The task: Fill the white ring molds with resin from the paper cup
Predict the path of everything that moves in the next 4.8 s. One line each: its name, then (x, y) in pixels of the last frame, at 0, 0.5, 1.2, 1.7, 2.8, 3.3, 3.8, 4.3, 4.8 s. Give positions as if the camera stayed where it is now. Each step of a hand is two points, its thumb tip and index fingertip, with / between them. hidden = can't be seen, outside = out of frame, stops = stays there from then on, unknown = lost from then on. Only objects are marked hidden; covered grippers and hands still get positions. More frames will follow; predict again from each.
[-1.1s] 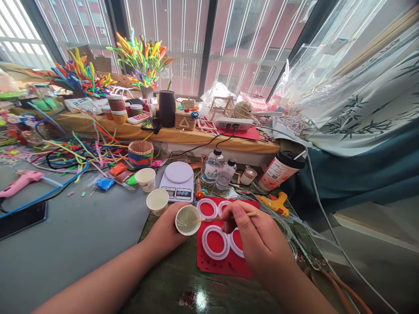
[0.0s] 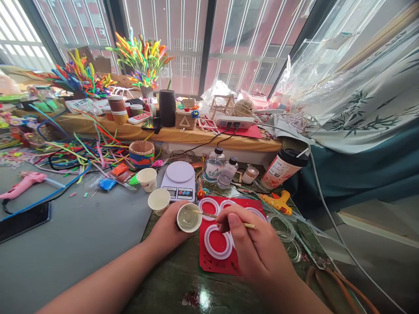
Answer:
wooden stirring stick: (223, 219) (222, 227) (226, 219) (224, 216) (224, 216) (222, 227) (234, 214) (236, 207) (216, 207)
right hand: (227, 213)/(218, 234) (225, 213)/(219, 236) (230, 210)/(222, 230) (228, 212)/(220, 232) (228, 210)/(218, 229) (226, 212)/(219, 232) (244, 202)/(232, 223) (246, 188)/(242, 209) (235, 187)/(233, 203)

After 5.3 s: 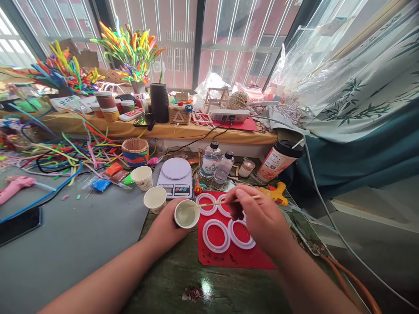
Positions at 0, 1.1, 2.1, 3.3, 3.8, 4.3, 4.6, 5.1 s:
wooden stirring stick: (226, 201) (239, 195) (235, 197) (232, 198) (271, 202) (216, 211) (239, 198) (256, 197)
right hand: (233, 192)/(232, 207) (262, 179)/(257, 194) (271, 179)/(271, 192) (254, 182)/(254, 196) (286, 184)/(285, 205) (232, 189)/(228, 210) (259, 183)/(258, 197) (280, 181)/(272, 199)

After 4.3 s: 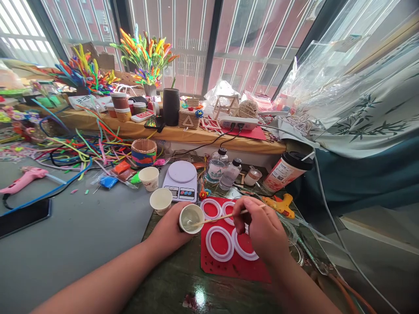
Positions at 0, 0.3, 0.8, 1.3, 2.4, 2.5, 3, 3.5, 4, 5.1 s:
wooden stirring stick: (224, 217) (248, 206) (266, 207) (227, 213) (231, 223) (232, 222) (231, 217) (235, 222) (230, 222) (226, 226)
right hand: (240, 197)/(236, 217) (270, 192)/(268, 207) (292, 193)/(284, 210) (244, 193)/(240, 211) (237, 209)/(231, 232) (236, 211)/(229, 232) (235, 207)/(228, 230) (238, 209)/(228, 230) (236, 210)/(228, 233) (233, 210)/(226, 232)

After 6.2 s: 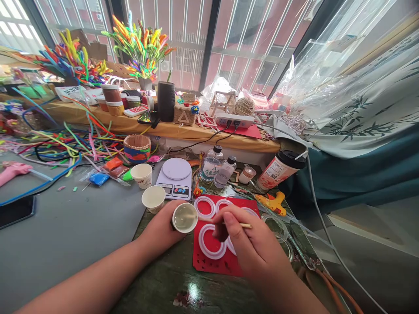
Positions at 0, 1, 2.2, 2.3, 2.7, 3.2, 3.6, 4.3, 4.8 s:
right hand: (225, 209)/(215, 230) (223, 212)/(215, 233) (221, 215)/(215, 238) (221, 216)/(214, 240) (224, 211)/(215, 234) (225, 214)/(217, 239) (226, 210)/(216, 233) stops

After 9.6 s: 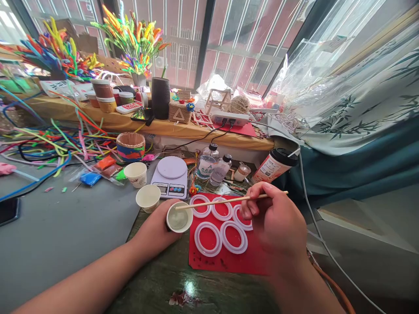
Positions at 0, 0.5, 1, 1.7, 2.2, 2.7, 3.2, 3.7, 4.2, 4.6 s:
wooden stirring stick: (231, 201) (265, 202) (280, 204) (279, 205) (280, 205) (223, 212) (219, 214) (218, 213) (221, 218) (219, 214)
right hand: (257, 184)/(255, 199) (293, 184)/(292, 207) (316, 188)/(310, 211) (313, 186)/(306, 210) (315, 188)/(309, 210) (231, 197)/(225, 220) (223, 201)/(216, 224) (224, 201)/(216, 224) (223, 205)/(215, 229) (222, 205)/(214, 228)

